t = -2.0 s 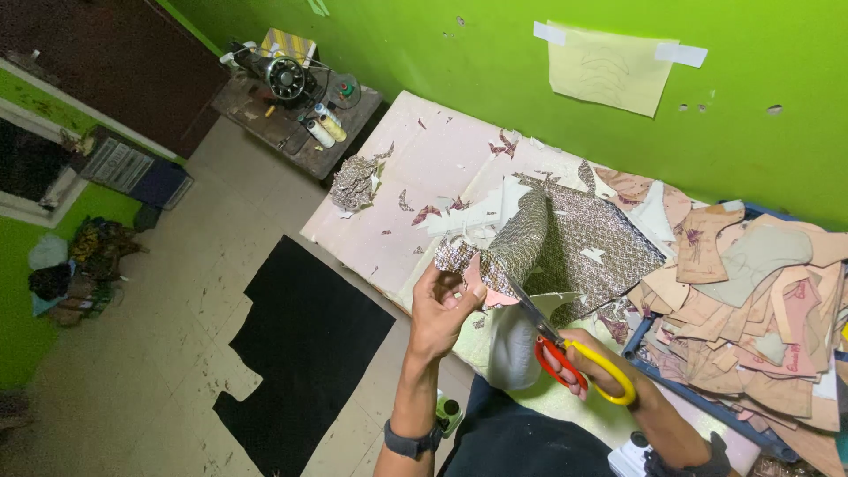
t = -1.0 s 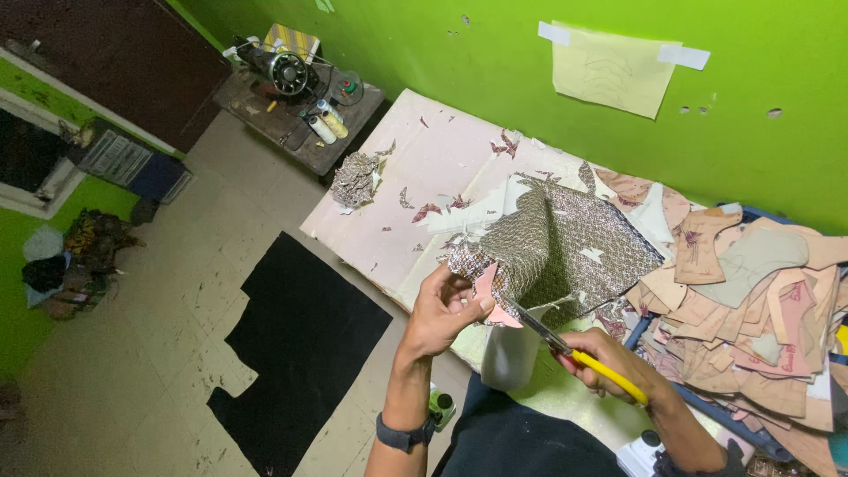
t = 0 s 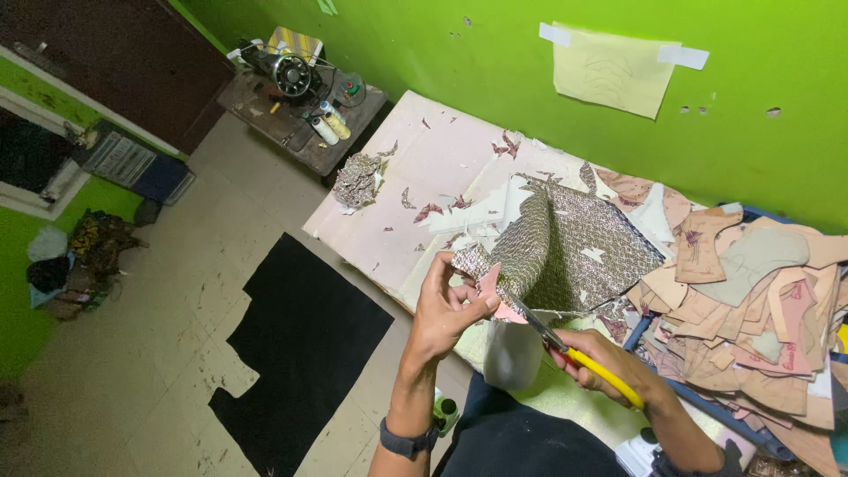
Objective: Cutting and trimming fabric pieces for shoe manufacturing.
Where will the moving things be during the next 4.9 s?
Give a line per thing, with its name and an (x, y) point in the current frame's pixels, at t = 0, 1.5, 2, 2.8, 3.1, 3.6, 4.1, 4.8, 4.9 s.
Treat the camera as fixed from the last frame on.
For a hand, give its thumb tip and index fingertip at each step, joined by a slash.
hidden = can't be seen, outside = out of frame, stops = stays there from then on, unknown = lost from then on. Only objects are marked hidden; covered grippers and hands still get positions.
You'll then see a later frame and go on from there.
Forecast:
red and yellow handled scissors: (556, 343) (555, 352) (556, 347) (557, 341) (556, 341) (558, 343) (555, 343) (579, 322) (601, 307)
pink template with patterned fabric piece: (496, 295) (492, 312) (500, 313) (513, 306) (528, 307) (537, 310) (546, 320) (547, 320) (522, 303)
patterned fabric sheet with white backing: (551, 258) (552, 260) (553, 261) (553, 256) (560, 253) (559, 252) (559, 253) (561, 274) (561, 274)
left hand: (493, 302)/(473, 261) (495, 322)/(483, 252) (503, 319)/(472, 238) (519, 312)/(472, 241) (528, 319)/(484, 263) (534, 317)/(523, 295) (538, 320)/(527, 318) (532, 321)/(524, 320) (515, 308)/(509, 307)
right hand: (586, 381)/(565, 367) (571, 386)/(571, 374) (567, 379)/(562, 367) (568, 359)/(558, 364) (584, 366)/(542, 358) (559, 359)/(546, 357) (574, 368)/(539, 359) (586, 335)/(566, 348) (609, 328)/(580, 337)

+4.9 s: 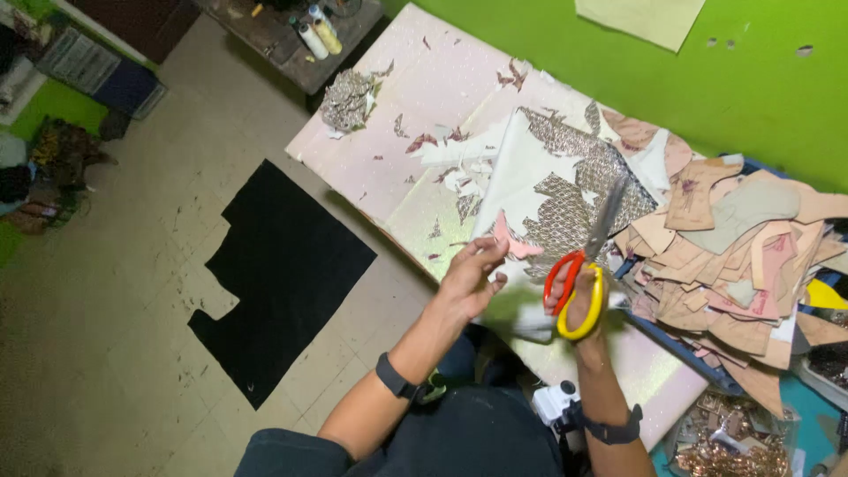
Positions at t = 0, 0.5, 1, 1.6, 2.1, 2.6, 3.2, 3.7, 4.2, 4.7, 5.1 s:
red and yellow handled scissors: (590, 252) (539, 254) (448, 204) (412, 181) (469, 163) (484, 99) (444, 59) (443, 58) (450, 49) (447, 58) (459, 65)
pink template with patterned fabric piece: (510, 241) (415, 204) (380, 188) (379, 175) (430, 151) (422, 87) (397, 47) (405, 47) (409, 44) (405, 60) (405, 78)
left hand: (503, 246)/(496, 245) (409, 210)/(407, 207) (378, 193)/(372, 189) (373, 178)/(365, 172) (423, 155)/(429, 142) (413, 89)/(419, 69) (388, 40)/(394, 30) (397, 43)/(405, 34) (402, 46)/(408, 40) (400, 58)/(412, 46) (398, 68)/(414, 52)
right hand: (595, 273)/(563, 280) (518, 262)/(523, 278) (423, 217)/(435, 230) (385, 189)/(404, 192) (439, 173)/(458, 166) (444, 105)/(462, 104) (412, 65)/(431, 63) (420, 56)/(432, 57) (427, 45)/(437, 50) (421, 61)/(435, 60) (427, 75)/(444, 68)

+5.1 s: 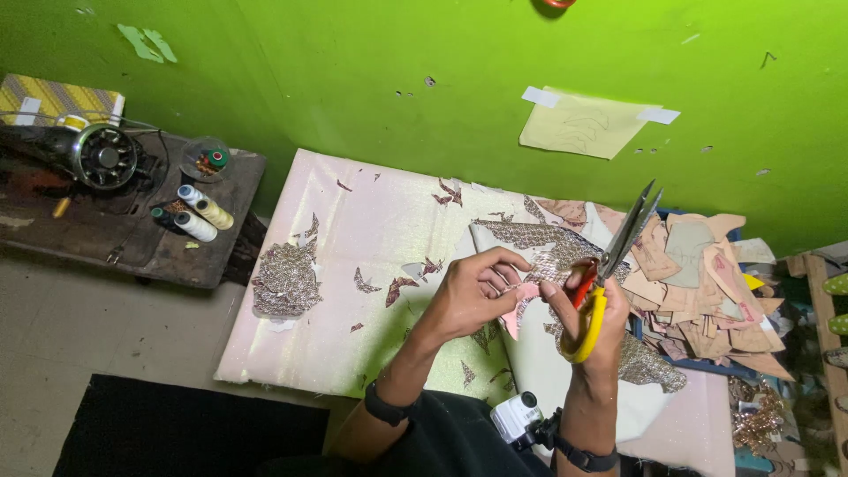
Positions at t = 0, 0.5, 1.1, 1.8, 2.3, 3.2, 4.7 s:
red and yellow handled scissors: (599, 277) (622, 283) (620, 287) (618, 286) (617, 289) (533, 339) (539, 337)
pink template with patterned fabric piece: (521, 297) (525, 265) (519, 270) (530, 260) (515, 255) (485, 252) (499, 262)
left hand: (522, 295)/(523, 269) (525, 281)/(516, 250) (526, 274)/(526, 266) (534, 276)/(534, 260) (526, 264)/(516, 247) (496, 260)/(485, 243) (510, 271)/(497, 254)
right hand: (545, 287)/(568, 278) (563, 277)/(584, 276) (553, 288)/(584, 277) (553, 282)/(587, 279) (564, 291)/(587, 287) (543, 359)/(511, 355) (548, 356)/(521, 360)

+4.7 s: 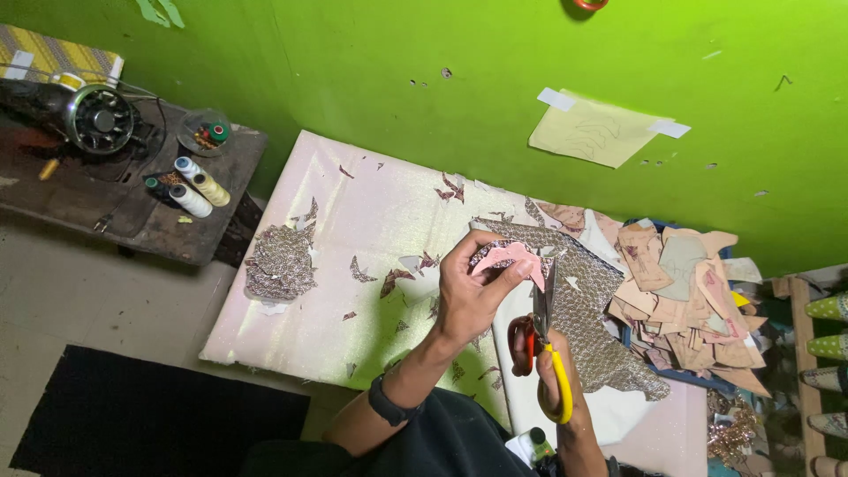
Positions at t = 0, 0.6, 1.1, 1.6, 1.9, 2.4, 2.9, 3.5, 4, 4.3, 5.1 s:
red and yellow handled scissors: (543, 334) (545, 334) (548, 331) (546, 331) (548, 328) (541, 331) (542, 329) (542, 329) (546, 331) (583, 318) (586, 317)
pink template with patterned fabric piece: (513, 256) (515, 255) (519, 262) (520, 265) (516, 261) (513, 259) (517, 257) (517, 257) (523, 263) (529, 274) (532, 274)
left hand: (524, 266)/(512, 248) (526, 269)/(516, 249) (532, 274)/(522, 253) (532, 278)/(522, 256) (530, 272)/(520, 251) (526, 269)/(517, 251) (528, 269)/(518, 252) (530, 269)/(522, 250) (535, 275)/(525, 258) (536, 286)/(530, 268) (531, 279)/(533, 271)
right hand: (554, 353)/(522, 356) (553, 358)/(526, 357) (554, 354)/(531, 354) (557, 361)/(525, 354) (555, 355)/(533, 357) (552, 359)/(521, 351) (547, 360)/(524, 353) (541, 362)/(529, 358) (555, 375)/(528, 355) (546, 332)/(552, 325) (545, 318)/(555, 302)

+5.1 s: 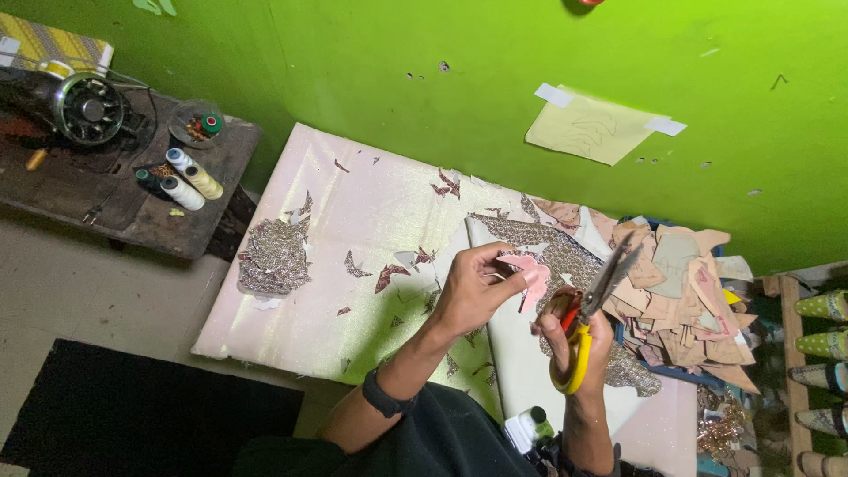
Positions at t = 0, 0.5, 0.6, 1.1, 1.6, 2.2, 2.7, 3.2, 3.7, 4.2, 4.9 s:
red and yellow handled scissors: (583, 315) (542, 335) (542, 335) (544, 333) (547, 328) (546, 326) (557, 320) (542, 326) stops
right hand: (542, 316)/(552, 299) (544, 352)/(522, 351) (545, 352)/(524, 353) (545, 350)/(527, 353) (547, 347)/(526, 340) (550, 349)/(525, 350) (555, 343)/(532, 343) (551, 349)/(520, 341) (551, 350)/(520, 343) (555, 357)/(522, 339) (549, 354)/(527, 345)

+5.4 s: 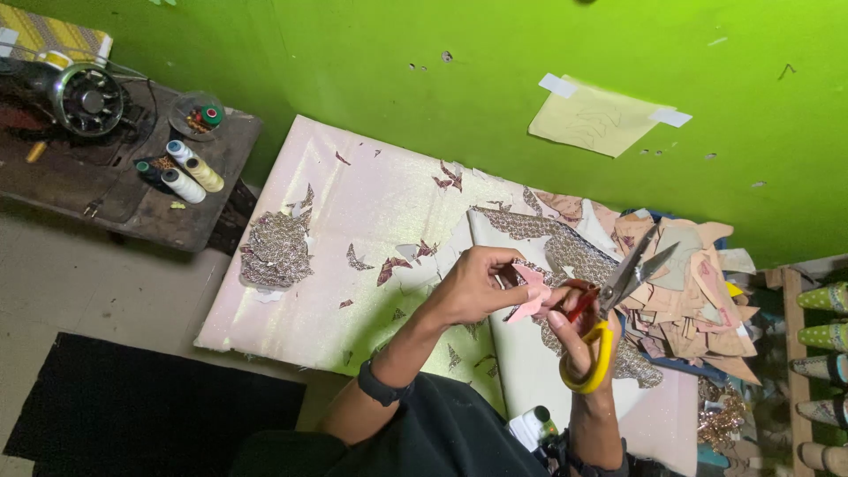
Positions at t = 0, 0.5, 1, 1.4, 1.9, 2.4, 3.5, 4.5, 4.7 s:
red and yellow handled scissors: (603, 305) (603, 298) (554, 327) (548, 330) (548, 332) (550, 337) (548, 334) (576, 308) (585, 298)
pink template with patterned fabric piece: (533, 291) (530, 294) (518, 280) (518, 282) (520, 288) (519, 292) (527, 296) stops
left hand: (531, 287)/(532, 278) (531, 294)/(533, 285) (519, 278)/(517, 271) (519, 281)/(517, 272) (522, 285)/(519, 269) (520, 290)/(517, 272) (528, 293)/(525, 276) (531, 292)/(521, 277) (527, 303)/(519, 287)
right hand: (553, 315)/(565, 306) (546, 307)/(564, 301) (554, 347)/(542, 348) (550, 355)/(537, 352) (558, 358)/(539, 358) (558, 364)/(546, 360) (553, 359)/(535, 350) (557, 320)/(550, 318) (538, 310)/(553, 293)

